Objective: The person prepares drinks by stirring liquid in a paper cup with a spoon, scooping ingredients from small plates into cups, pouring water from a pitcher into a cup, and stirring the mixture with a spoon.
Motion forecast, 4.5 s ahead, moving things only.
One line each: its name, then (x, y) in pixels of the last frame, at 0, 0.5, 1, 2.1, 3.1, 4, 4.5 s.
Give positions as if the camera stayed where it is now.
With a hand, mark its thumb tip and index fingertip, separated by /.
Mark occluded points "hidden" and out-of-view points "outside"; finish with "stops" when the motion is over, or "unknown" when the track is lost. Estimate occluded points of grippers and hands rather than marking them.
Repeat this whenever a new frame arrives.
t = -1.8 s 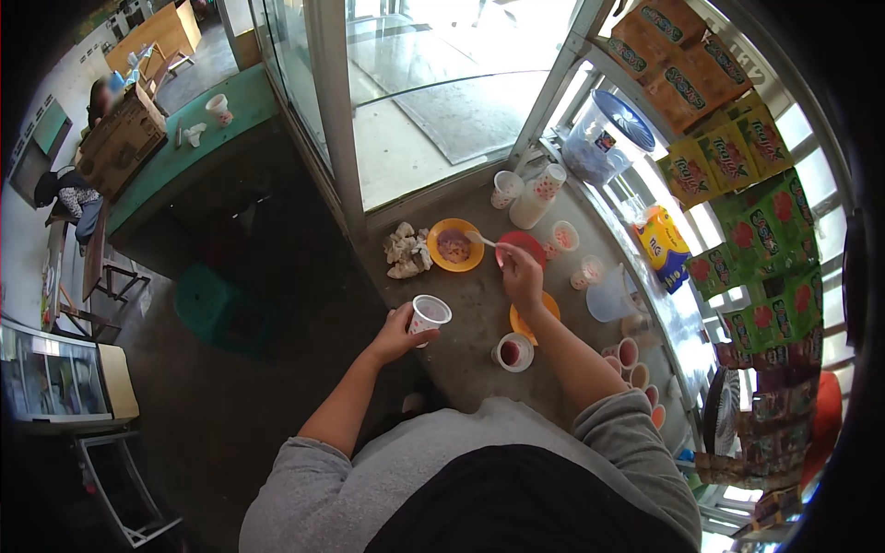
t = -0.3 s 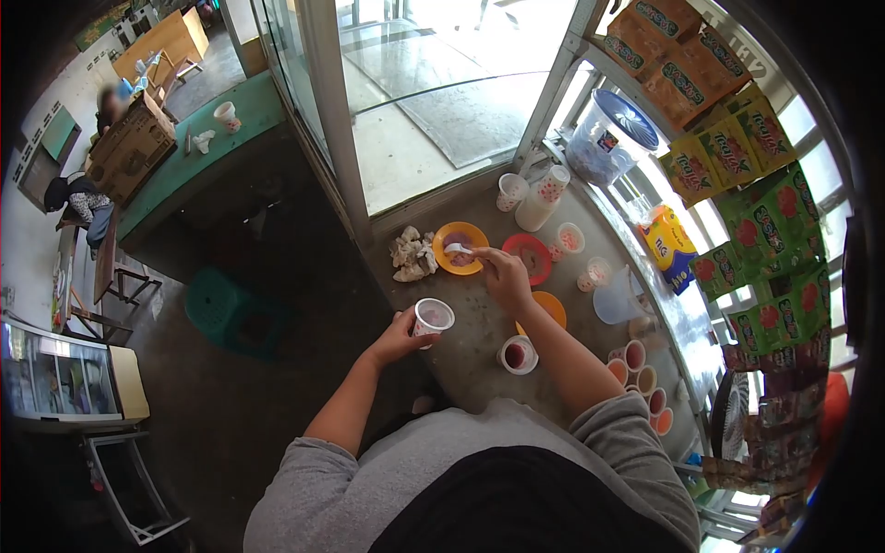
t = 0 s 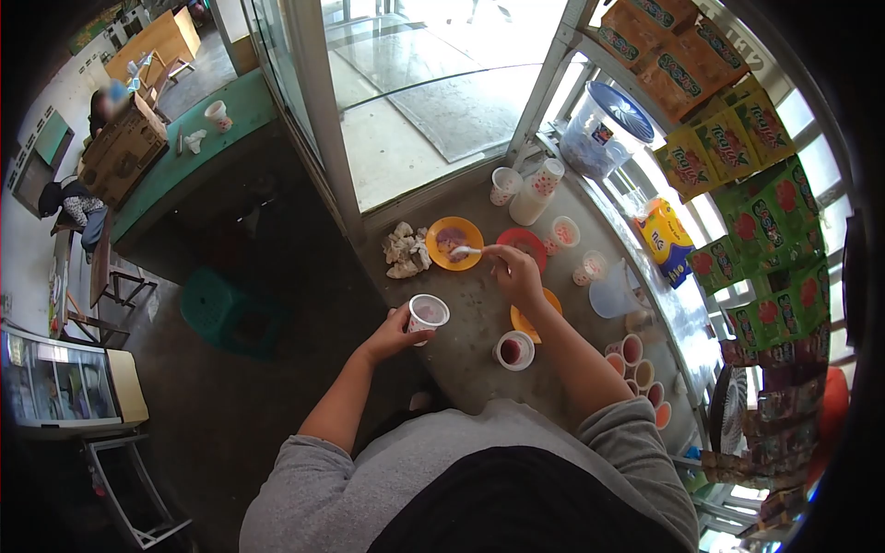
small white patterned mixing cup: (426, 315) (426, 316) (426, 316) (428, 316) (458, 299) (455, 286) (553, 354)
white plastic spoon: (473, 252) (473, 253) (473, 243) (476, 235) (481, 253) (492, 265) (591, 389)
left hand: (432, 337)/(426, 309) (432, 337)/(426, 308) (432, 337)/(426, 308) (433, 338)/(427, 309) (455, 323)/(442, 268) (462, 309)/(453, 280) (555, 372)/(566, 327)
right hand: (494, 259)/(487, 252) (492, 264)/(483, 256) (490, 239)/(483, 237) (502, 217)/(495, 220) (511, 237)/(502, 240) (532, 261)/(522, 258) (595, 427)/(595, 427)

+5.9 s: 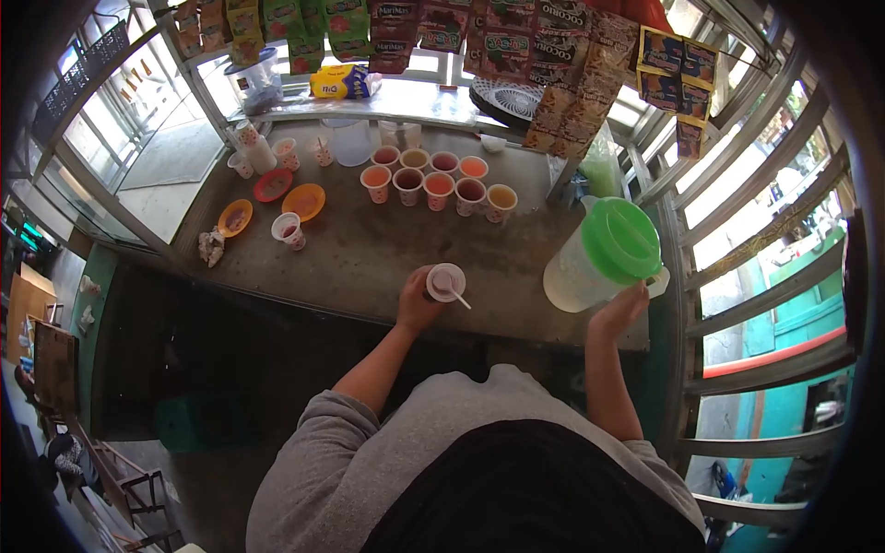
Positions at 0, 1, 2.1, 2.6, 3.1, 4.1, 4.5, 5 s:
small white patterned mixing cup: (445, 283) (445, 275) (441, 278) (452, 271) (449, 268) (342, 256) (276, 257) (251, 256)
white plastic spoon: (456, 296) (461, 285) (452, 291) (461, 282) (462, 279) (332, 248) (313, 181) (315, 186)
clear pitcher with green lid: (603, 257) (525, 243) (511, 250) (574, 236) (597, 254) stops
left hand: (453, 295)/(440, 267) (450, 291)/(435, 267) (451, 293)/(436, 265) (455, 291)/(442, 263) (456, 288)/(440, 260) (351, 268)/(330, 244) (283, 272)/(274, 245) (257, 265)/(252, 247)
right hand: (642, 283)/(643, 276) (558, 213)/(548, 200) (510, 224)/(508, 206) (617, 208)/(601, 196) (618, 286)/(623, 277) (347, 258)/(339, 246) (346, 162)/(344, 167) (327, 178)/(331, 180)

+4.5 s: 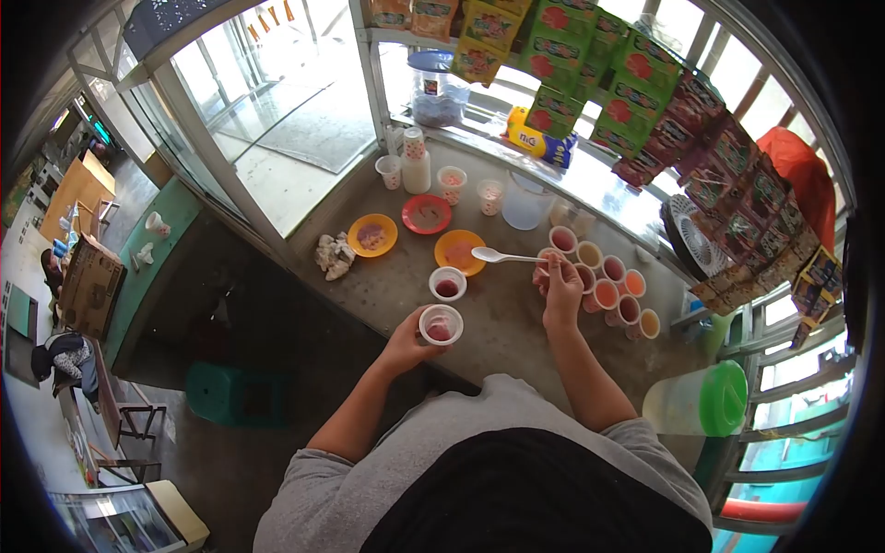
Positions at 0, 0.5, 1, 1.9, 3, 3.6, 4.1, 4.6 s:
small white patterned mixing cup: (440, 326) (397, 301) (403, 280) (429, 254) (572, 369) (606, 375) (615, 376) (619, 361)
white plastic spoon: (506, 257) (489, 248) (476, 241) (476, 238) (586, 361) (630, 370) (635, 371) (641, 358)
left hand: (448, 348)/(438, 309) (406, 318)/(398, 289) (413, 295)/(403, 270) (439, 274)/(423, 238) (572, 388)/(576, 350) (602, 391)/(611, 359) (614, 392)/(620, 367) (614, 375)/(620, 353)
right hand: (552, 256)/(544, 256) (508, 247)/(508, 248) (503, 241)/(500, 244) (517, 246)/(517, 239) (590, 349)/(589, 346) (636, 361)/(634, 357) (645, 361)/(644, 357) (646, 357)/(645, 353)

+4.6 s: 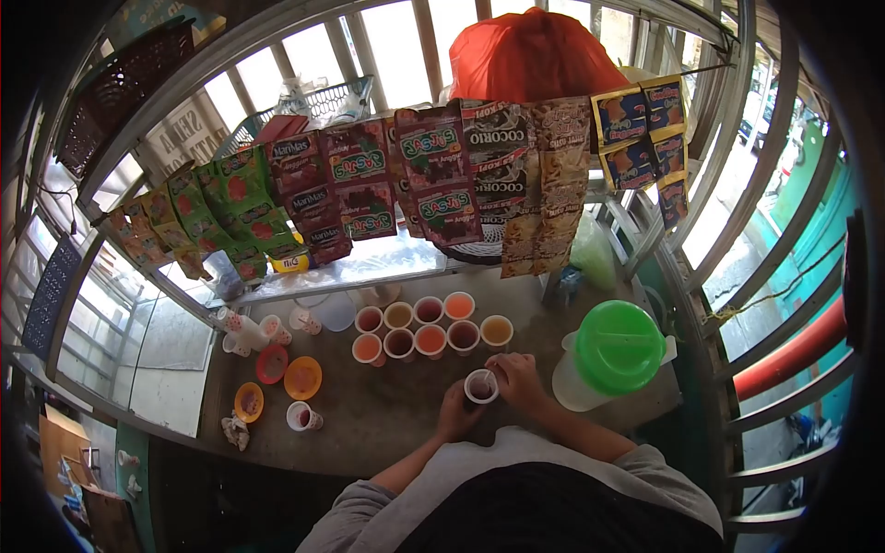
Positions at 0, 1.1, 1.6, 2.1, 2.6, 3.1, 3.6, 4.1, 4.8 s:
white plastic spoon: (488, 377) (486, 376) (484, 381) (487, 385) (490, 383) (493, 378) (485, 386) (477, 386) (472, 392)
right hand: (494, 372)/(490, 370) (493, 367)/(490, 365) (487, 369)/(486, 368) (487, 374)/(488, 373) (491, 369)/(494, 370) (496, 364)/(499, 364) (489, 373)/(494, 372) (481, 374)/(488, 375) (472, 377)/(476, 373)

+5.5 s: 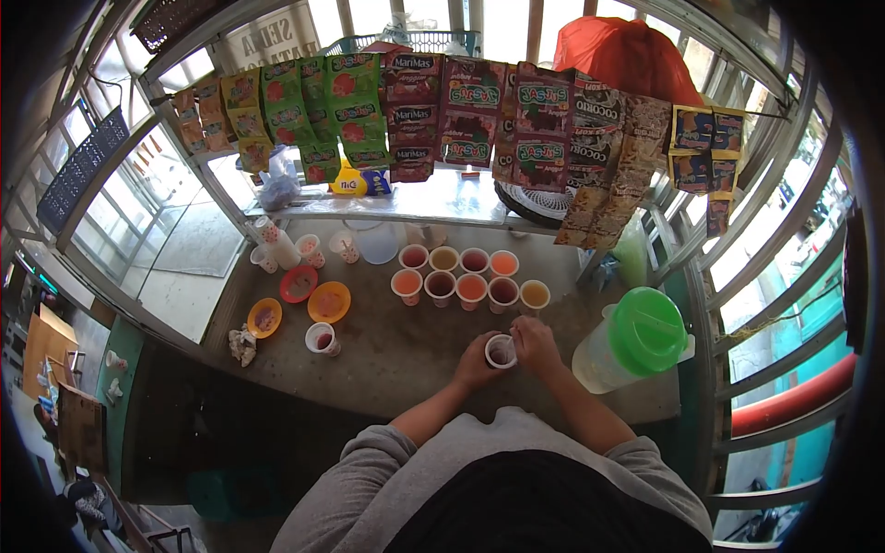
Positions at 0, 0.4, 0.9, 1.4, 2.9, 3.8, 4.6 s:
small white patterned mixing cup: (501, 353) (499, 351) (502, 349) (499, 350) (395, 372) (388, 367) (384, 365)
white plastic spoon: (509, 341) (506, 343) (512, 335) (508, 342) (390, 362) (380, 360) (374, 352)
left hand: (511, 365)/(498, 335) (509, 364)/(494, 343) (508, 364)/(498, 340) (509, 364)/(500, 337) (405, 389)/(385, 366) (401, 385)/(383, 367) (387, 379)/(369, 361)
right hand: (514, 330)/(518, 325) (514, 333)/(517, 327) (516, 332)/(519, 328) (516, 334)/(520, 330) (396, 350)/(395, 346) (382, 350)/(369, 344) (379, 347)/(377, 344)

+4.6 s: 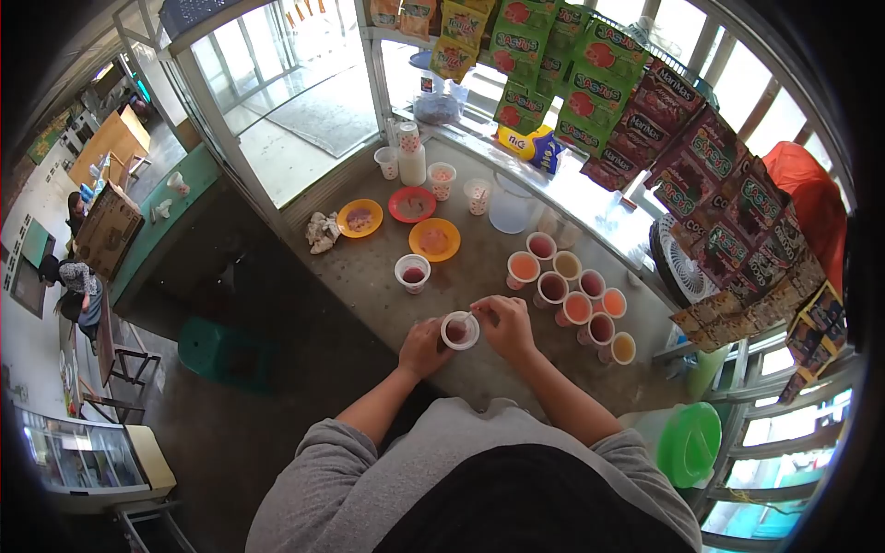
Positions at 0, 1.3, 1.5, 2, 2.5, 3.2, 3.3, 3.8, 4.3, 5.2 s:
small white patterned mixing cup: (459, 332) (458, 331) (458, 331) (454, 325) (435, 318) (391, 249) (393, 248) (396, 246) (391, 248) (394, 241)
white plastic spoon: (467, 319) (461, 328) (462, 322) (462, 321) (452, 308) (434, 271) (435, 275) (434, 282) (430, 284) (436, 273)
left hand: (453, 347)/(448, 320) (449, 345)/(448, 317) (448, 344)/(448, 316) (455, 344)/(446, 317) (437, 331)/(427, 304) (385, 257)/(386, 227) stops
right hand: (475, 318)/(474, 314) (473, 334)/(465, 327) (472, 316)/(466, 310) (474, 322)/(470, 318) (472, 311)/(468, 302) (475, 276)/(469, 274) (473, 282)/(466, 280) (464, 294)/(459, 292) (457, 298)/(453, 296) (465, 291)/(463, 287)

